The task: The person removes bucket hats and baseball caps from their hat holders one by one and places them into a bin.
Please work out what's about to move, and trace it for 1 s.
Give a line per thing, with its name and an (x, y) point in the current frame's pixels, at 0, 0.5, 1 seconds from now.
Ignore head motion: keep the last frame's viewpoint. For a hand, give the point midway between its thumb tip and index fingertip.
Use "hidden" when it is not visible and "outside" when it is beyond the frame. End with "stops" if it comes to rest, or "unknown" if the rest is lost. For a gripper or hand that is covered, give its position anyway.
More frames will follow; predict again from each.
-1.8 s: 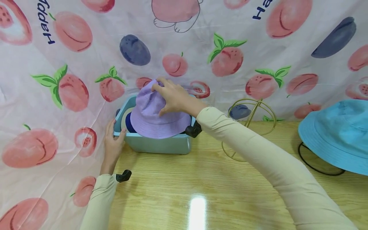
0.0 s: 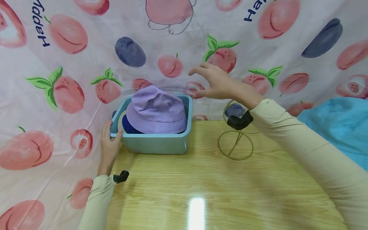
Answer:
right hand: (193, 86) (213, 86) (239, 90)

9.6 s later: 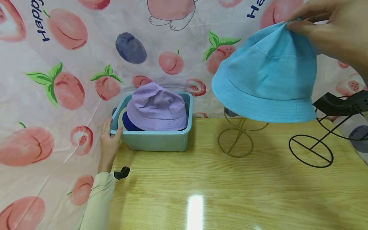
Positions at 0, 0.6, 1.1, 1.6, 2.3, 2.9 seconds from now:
light blue bucket hat: (269, 75) (221, 73) (178, 61) (154, 83) (151, 107) hidden
right hand: (290, 18) (231, 22) (187, 8) (155, 47) (147, 80) unknown

